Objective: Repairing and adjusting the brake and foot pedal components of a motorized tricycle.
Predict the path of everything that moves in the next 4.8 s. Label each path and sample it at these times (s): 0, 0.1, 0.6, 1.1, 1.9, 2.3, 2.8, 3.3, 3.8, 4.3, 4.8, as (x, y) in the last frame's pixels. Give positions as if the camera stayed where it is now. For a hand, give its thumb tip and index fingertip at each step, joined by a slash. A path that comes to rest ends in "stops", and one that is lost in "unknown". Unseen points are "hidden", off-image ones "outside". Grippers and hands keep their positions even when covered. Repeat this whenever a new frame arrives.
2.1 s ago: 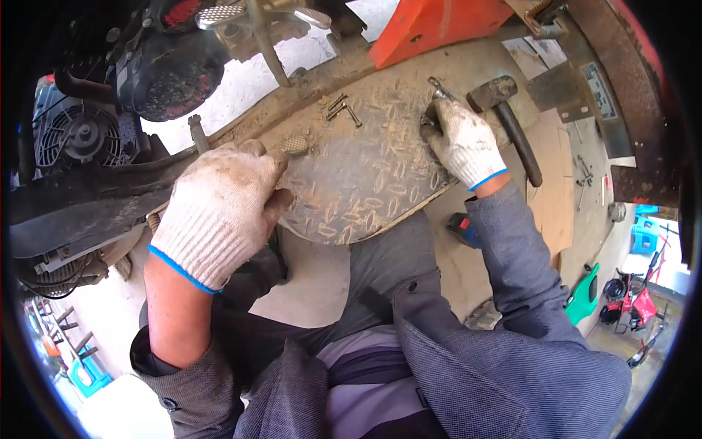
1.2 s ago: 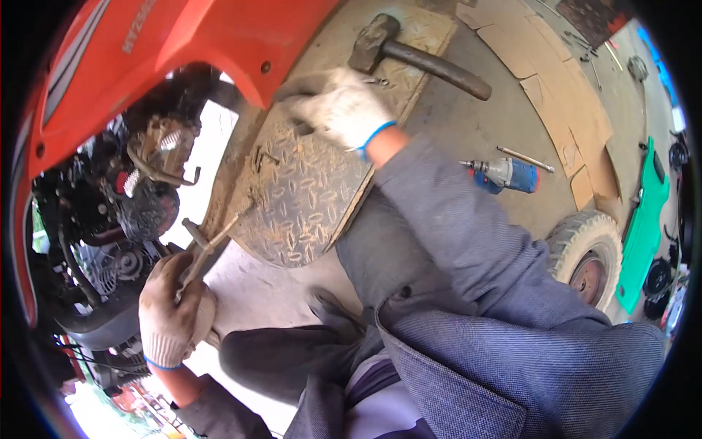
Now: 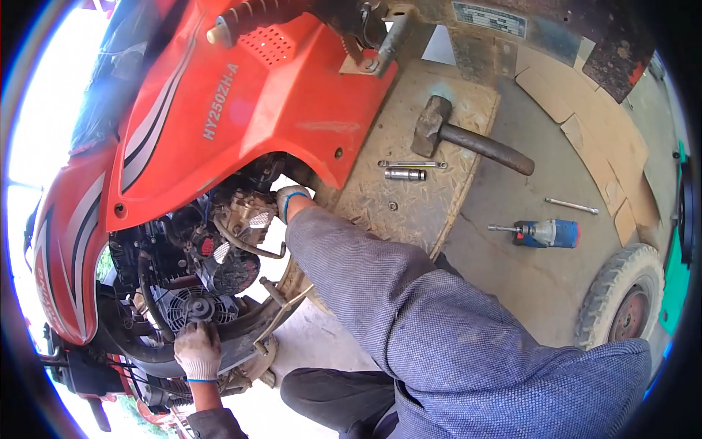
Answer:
right hand: (282, 214)/(283, 207) (284, 213)/(283, 207) (282, 210)/(279, 203) (285, 210)/(281, 202) (290, 213)/(286, 206) (284, 211)/(281, 202) (293, 214)/(288, 204) (292, 213)/(288, 201) (282, 179)/(273, 183) (290, 206)/(286, 193) (388, 200)/(390, 191)

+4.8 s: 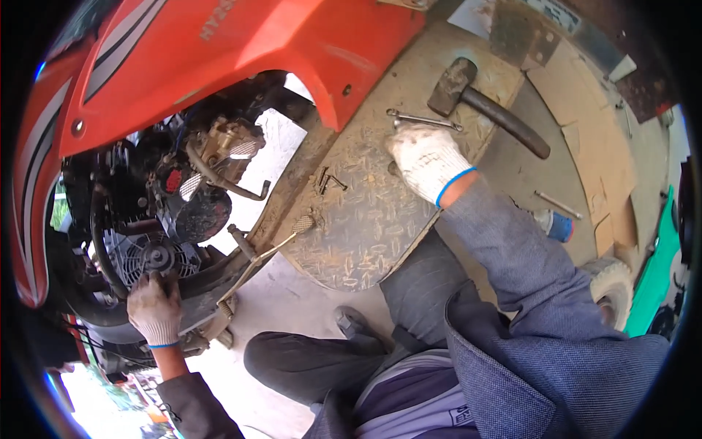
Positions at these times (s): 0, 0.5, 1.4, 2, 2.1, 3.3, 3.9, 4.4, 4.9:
right hand: (391, 152)/(394, 143) (292, 148)/(288, 145) (259, 155)/(256, 151) (263, 161)/(263, 155) (264, 162)/(263, 155) (261, 159)/(255, 150) (265, 144)/(261, 145) (285, 150)/(280, 139) (277, 154)/(275, 141)

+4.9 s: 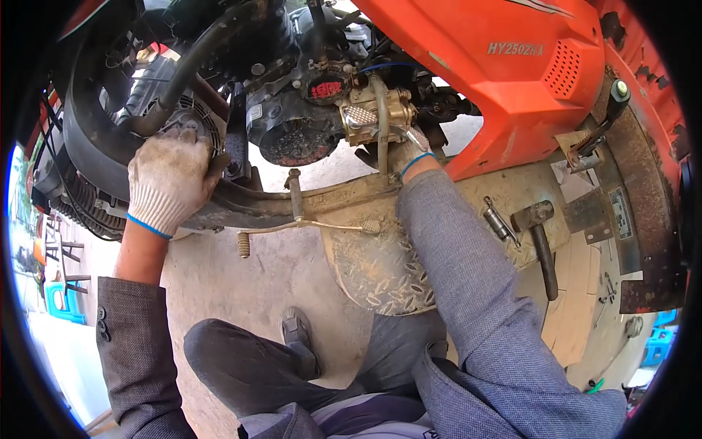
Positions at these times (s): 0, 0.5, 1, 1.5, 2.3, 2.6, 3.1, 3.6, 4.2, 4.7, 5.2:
left hand: (220, 160)/(194, 154) (223, 159)/(195, 158) (220, 162)/(195, 158) (222, 162)/(196, 159) (224, 157)/(199, 154) (224, 152)/(202, 150) (220, 141)/(213, 128) (227, 142)/(217, 136) (226, 132)/(216, 129) (230, 135)/(218, 133) (230, 136)/(220, 134)
right hand: (372, 150)/(373, 137) (365, 148)/(366, 137) (368, 149)/(369, 138) (371, 150)/(373, 140) (378, 147)/(377, 141) (382, 146)/(381, 139) (382, 149)/(382, 142) (379, 148)/(381, 142) (385, 149)/(389, 143) (451, 131)/(445, 127) (421, 98)/(427, 93)

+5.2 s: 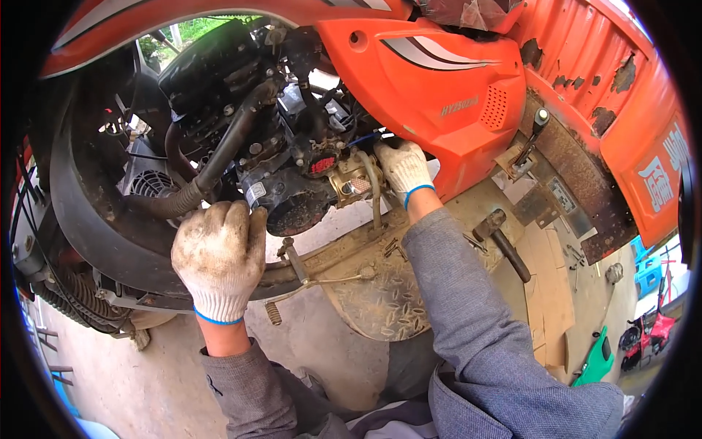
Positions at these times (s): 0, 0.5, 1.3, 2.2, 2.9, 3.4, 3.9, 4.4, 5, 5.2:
left hand: (253, 214)/(244, 214) (252, 218)/(244, 212) (256, 213)/(246, 210) (248, 214)/(240, 207) (359, 127)/(354, 117) (356, 132)/(356, 119) (322, 124)/(347, 116) (335, 115)/(346, 100) (348, 85)/(355, 81) (350, 101)/(360, 97)
right hand: (383, 156)/(385, 150) (376, 158)/(375, 150) (384, 160)/(380, 150) (371, 151)/(368, 141) (365, 163)/(359, 143) (363, 156)/(356, 137) (363, 157)/(355, 133) (357, 167)/(356, 140) (367, 161)/(359, 141) (368, 158)/(357, 138)

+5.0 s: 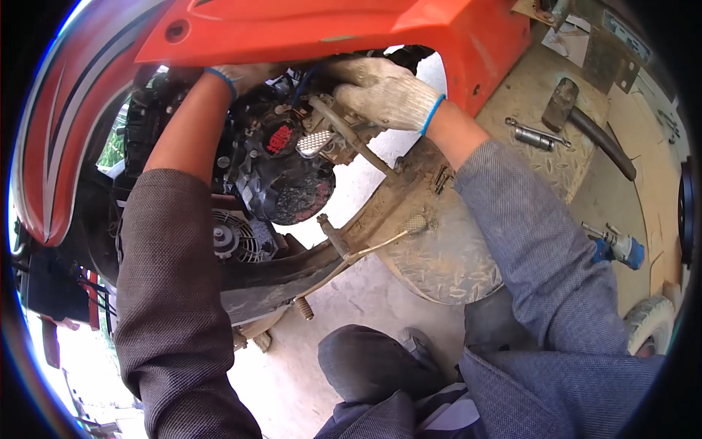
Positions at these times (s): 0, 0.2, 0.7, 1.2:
left hand: (281, 39)/(290, 28) (296, 50)/(309, 38) (297, 59)/(319, 47) (300, 59)/(320, 45)
right hand: (344, 99)/(327, 82) (340, 95)/(321, 81) (353, 85)/(340, 85) (364, 94)/(366, 85)

